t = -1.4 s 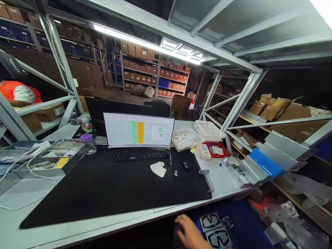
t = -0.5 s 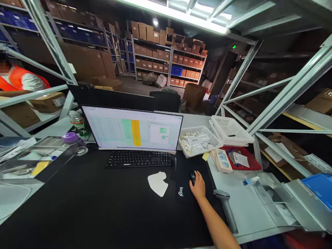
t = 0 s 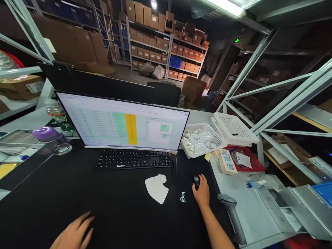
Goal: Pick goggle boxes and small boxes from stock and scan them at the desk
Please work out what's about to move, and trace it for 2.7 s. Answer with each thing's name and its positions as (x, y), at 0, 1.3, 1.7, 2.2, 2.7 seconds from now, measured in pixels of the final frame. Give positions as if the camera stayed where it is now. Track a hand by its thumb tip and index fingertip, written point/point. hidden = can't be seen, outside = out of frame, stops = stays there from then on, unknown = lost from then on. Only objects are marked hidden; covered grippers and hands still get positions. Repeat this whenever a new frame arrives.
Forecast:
left hand: (94, 220)/(95, 215) (112, 168)/(107, 162) (111, 167)/(108, 162) (111, 168)/(107, 164) (113, 165)/(110, 162)

